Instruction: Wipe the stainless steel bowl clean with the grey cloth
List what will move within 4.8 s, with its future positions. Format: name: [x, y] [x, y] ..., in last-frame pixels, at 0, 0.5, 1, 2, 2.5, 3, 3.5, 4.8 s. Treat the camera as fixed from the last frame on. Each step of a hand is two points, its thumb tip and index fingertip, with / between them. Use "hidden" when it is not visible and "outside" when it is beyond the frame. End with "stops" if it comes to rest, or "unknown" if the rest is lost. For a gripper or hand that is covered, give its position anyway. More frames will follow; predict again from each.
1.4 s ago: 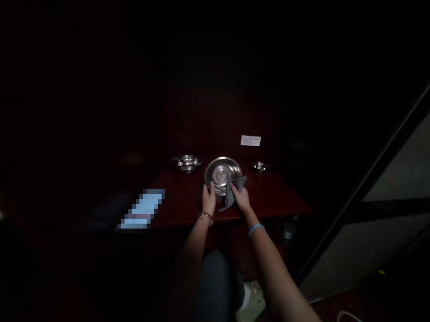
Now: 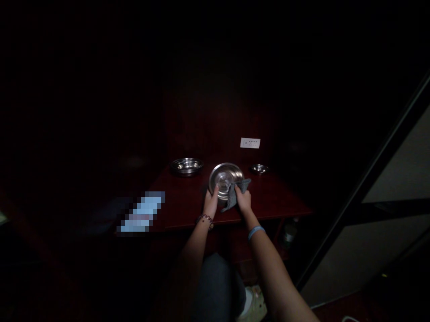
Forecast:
left hand: [218, 185]/[217, 182] [220, 191]/[218, 183] [220, 186]/[215, 180] [214, 184]/[214, 181] [227, 193]/[217, 183] [213, 184]/[213, 182] [222, 190]/[217, 183] [217, 188]/[214, 183]

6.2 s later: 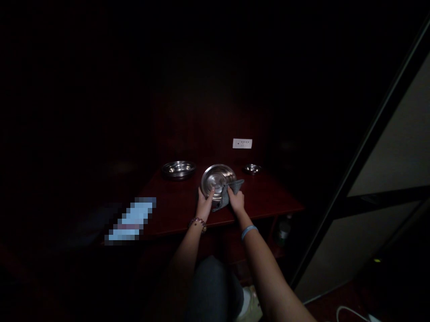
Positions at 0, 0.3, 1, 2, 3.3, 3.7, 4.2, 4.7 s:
left hand: [214, 189]/[207, 182] [217, 193]/[207, 184] [212, 191]/[210, 185] [219, 195]/[214, 186] [216, 191]/[215, 192] [211, 188]/[210, 184] stops

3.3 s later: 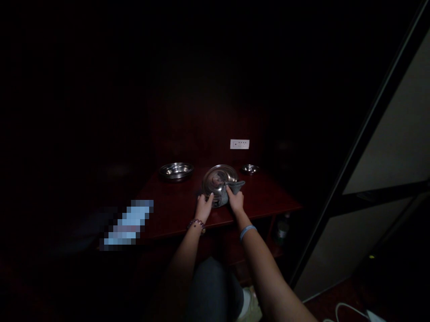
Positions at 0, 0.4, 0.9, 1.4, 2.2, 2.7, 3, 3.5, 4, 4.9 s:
left hand: [214, 192]/[213, 193] [209, 189]/[208, 185] [214, 195]/[208, 186] [209, 188]/[207, 183] [204, 191]/[200, 184] [205, 190]/[203, 184] [215, 195]/[209, 186] [217, 197]/[214, 188] [220, 196]/[215, 188] [216, 198]/[213, 189]

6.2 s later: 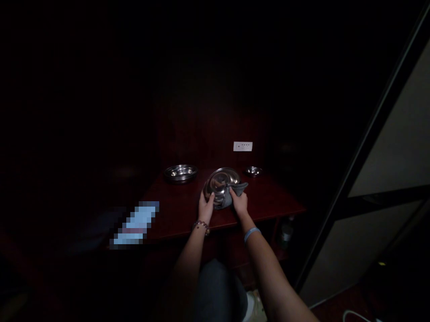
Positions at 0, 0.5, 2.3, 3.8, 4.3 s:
left hand: [214, 192]/[209, 185] [220, 197]/[212, 187] [214, 192]/[210, 187] [219, 197]/[216, 194] [213, 191]/[211, 187]

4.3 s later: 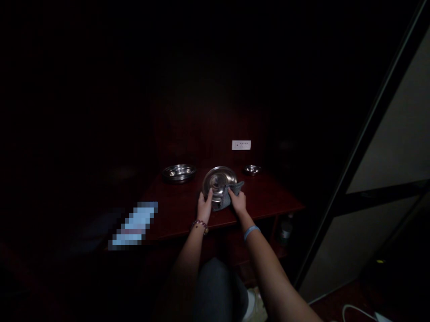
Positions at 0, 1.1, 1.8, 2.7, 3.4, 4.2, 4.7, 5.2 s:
left hand: [211, 190]/[210, 186] [219, 197]/[215, 189] [215, 195]/[213, 188] [212, 189]/[209, 186] [208, 191]/[208, 188] stops
right hand: [228, 189]/[228, 190] [224, 192]/[227, 190] [228, 189]/[228, 189] [234, 185]/[232, 188] [236, 185]/[231, 188] [226, 189]/[226, 190] stops

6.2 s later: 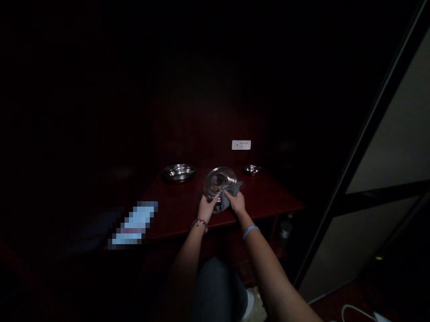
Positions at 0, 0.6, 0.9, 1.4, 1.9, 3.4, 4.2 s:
left hand: [218, 194]/[214, 189] [221, 199]/[216, 190] [219, 197]/[214, 186] [213, 191]/[203, 183] [221, 195]/[212, 186] [216, 195]/[212, 188] [210, 192]/[201, 184]

